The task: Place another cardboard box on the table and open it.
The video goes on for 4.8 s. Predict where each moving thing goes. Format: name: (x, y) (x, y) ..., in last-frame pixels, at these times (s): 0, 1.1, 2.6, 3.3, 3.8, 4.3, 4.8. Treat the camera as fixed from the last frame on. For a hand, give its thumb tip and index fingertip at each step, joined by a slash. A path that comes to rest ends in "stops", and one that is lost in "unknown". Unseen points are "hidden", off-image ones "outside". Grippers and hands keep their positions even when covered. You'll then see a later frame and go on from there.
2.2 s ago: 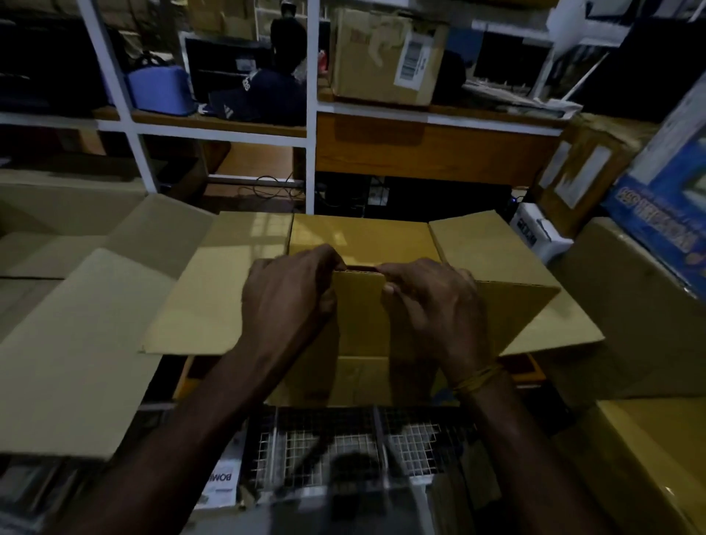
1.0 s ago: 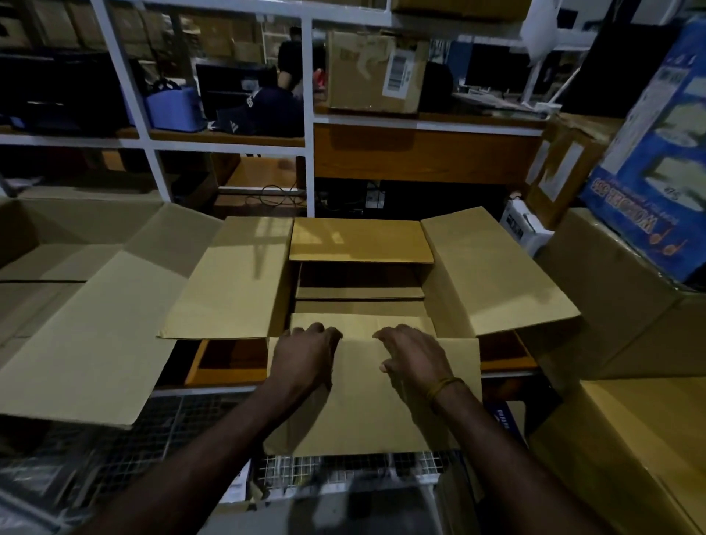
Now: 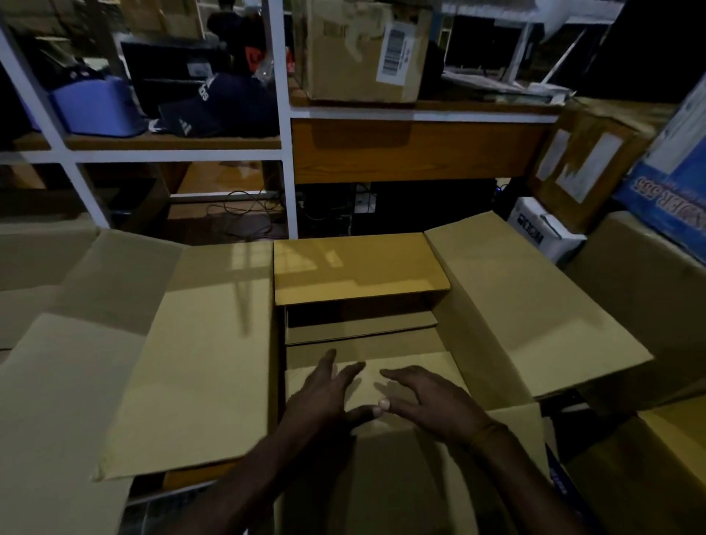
wide tan cardboard box: (370, 359) (368, 309) (380, 361) (378, 335) (392, 371) (401, 397) (424, 408)
left hand: (380, 409)/(364, 356) (338, 260)/(337, 209) (317, 285)/(317, 265) (318, 278)/(311, 243) (340, 365)/(314, 330) (364, 480)/(330, 436) outside/(336, 488)
right hand: (379, 399)/(378, 368) (391, 248)/(393, 209) (421, 279)/(412, 269) (417, 270)/(416, 242) (470, 352)/(479, 317) (507, 460)/(516, 428) (516, 497)/(538, 459)

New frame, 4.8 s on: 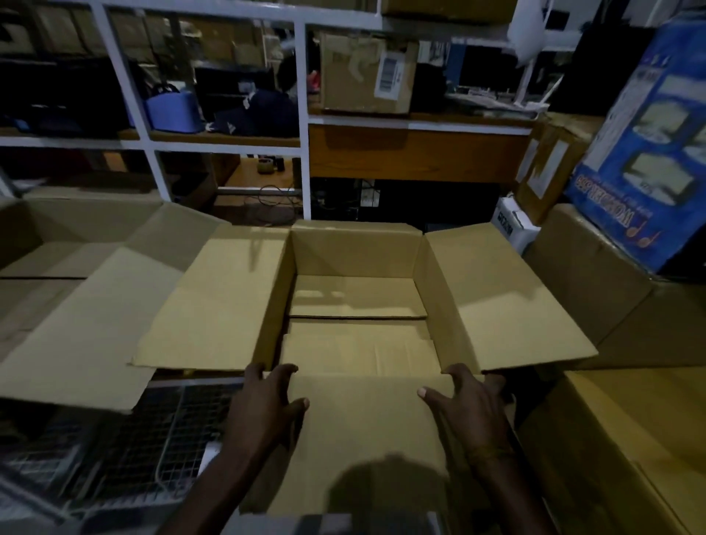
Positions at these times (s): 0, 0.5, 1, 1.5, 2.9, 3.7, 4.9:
wide tan cardboard box: (362, 320) (359, 325) (345, 320) (250, 266) outside outside outside
left hand: (310, 399)/(292, 363) (292, 394)/(281, 366) (202, 353)/(195, 321) outside outside outside outside
right hand: (418, 386)/(445, 369) (410, 394)/(437, 385) (349, 410)/(387, 402) (90, 428)/(144, 403) outside outside outside

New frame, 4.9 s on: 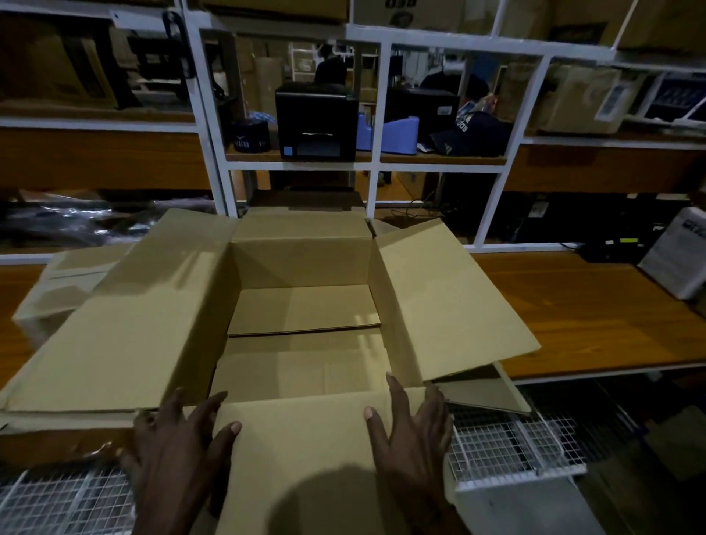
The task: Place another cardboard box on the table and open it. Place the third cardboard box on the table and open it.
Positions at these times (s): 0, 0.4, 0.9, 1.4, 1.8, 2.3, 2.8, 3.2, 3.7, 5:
wide tan cardboard box: (307, 336) (414, 273) stops
left hand: (243, 419)/(222, 388) (414, 438)/(395, 388) (605, 439)/(604, 390) outside outside outside outside outside outside outside
right hand: (372, 406)/(396, 369) (454, 434)/(461, 385) (636, 445)/(650, 396) outside outside outside outside outside outside outside

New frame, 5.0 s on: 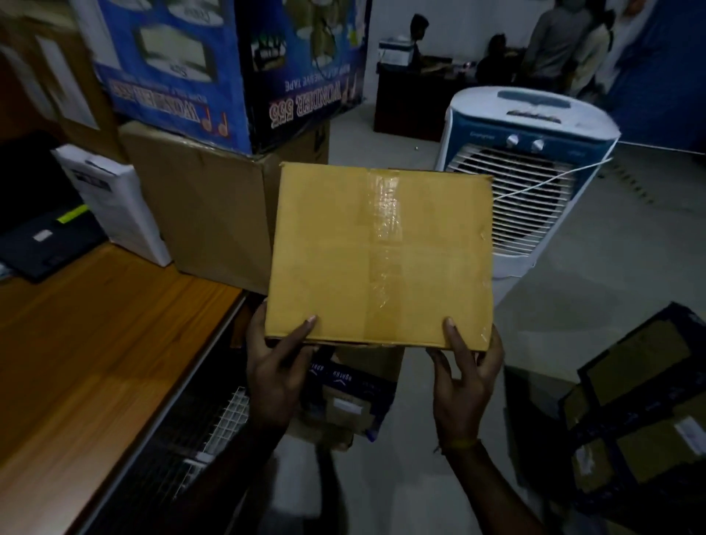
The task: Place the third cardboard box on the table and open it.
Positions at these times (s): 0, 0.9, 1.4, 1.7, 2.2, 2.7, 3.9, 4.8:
yellow-brown taped cardboard box: (381, 259) (228, 368) outside outside outside outside outside outside
right hand: (438, 348)/(452, 320) (374, 348)/(391, 278) unknown

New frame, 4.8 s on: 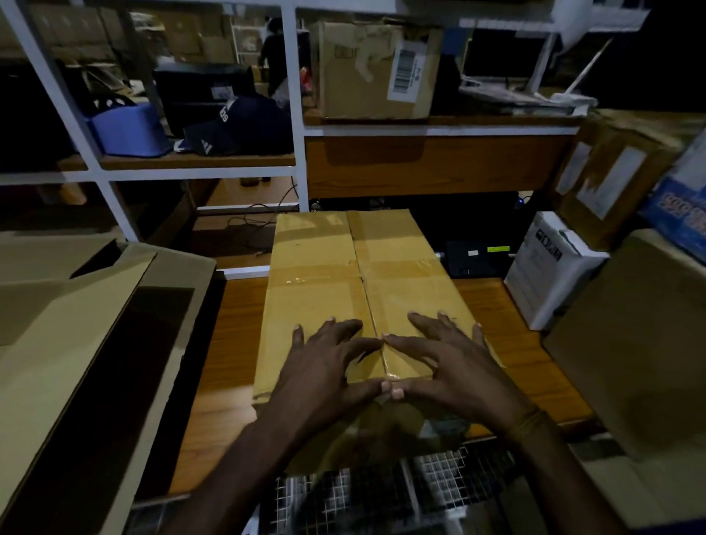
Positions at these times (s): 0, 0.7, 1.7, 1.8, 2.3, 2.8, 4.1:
yellow-brown taped cardboard box: (370, 325) (374, 333) (408, 319) (407, 317) (399, 327) (404, 319) (354, 323)
left hand: (388, 378)/(383, 335) (398, 364)/(401, 330) (468, 343)/(498, 315) (482, 340)/(500, 317) (512, 347)/(513, 323) (447, 379)/(441, 337) (323, 367)/(274, 340)
right hand: (390, 386)/(384, 330) (415, 359)/(409, 319) (531, 322)/(538, 294) (525, 325)/(534, 296) (505, 362)/(511, 329) (455, 380)/(466, 322) (329, 374)/(327, 319)

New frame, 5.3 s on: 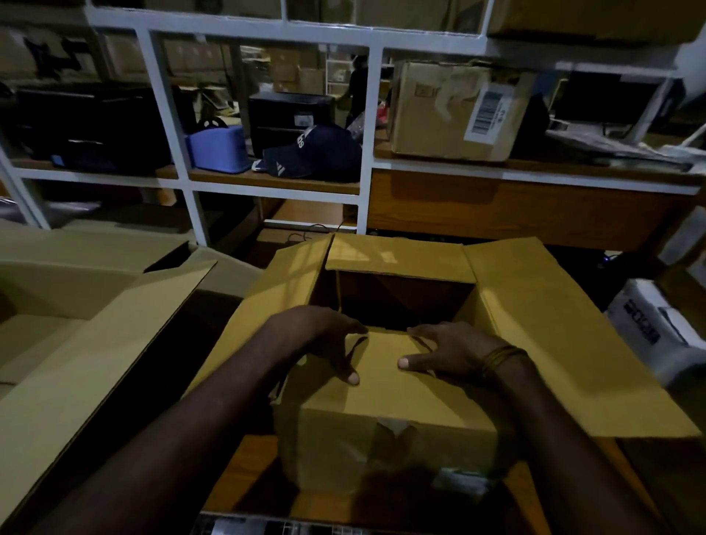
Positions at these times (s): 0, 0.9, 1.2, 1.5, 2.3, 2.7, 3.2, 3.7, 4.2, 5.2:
yellow-brown taped cardboard box: (397, 353) (408, 458) (393, 459) (394, 425) (394, 387) (396, 368) (388, 432) (378, 497) (398, 434) (406, 372)
left hand: (350, 382)/(360, 326) (362, 439)/(385, 427) outside/(380, 518) outside/(378, 468) (359, 428)/(370, 411) (364, 439)/(373, 407) (361, 512)/(371, 475) outside/(370, 513) (365, 417)/(377, 344) (365, 299)/(379, 255)
right hand: (399, 362)/(410, 327) (455, 443)/(459, 436) outside/(415, 507) outside/(398, 457) (408, 451)/(410, 425) (391, 436)/(392, 416) (385, 520)/(388, 502) outside/(369, 525) (402, 416)/(414, 352) (450, 310)/(452, 264)

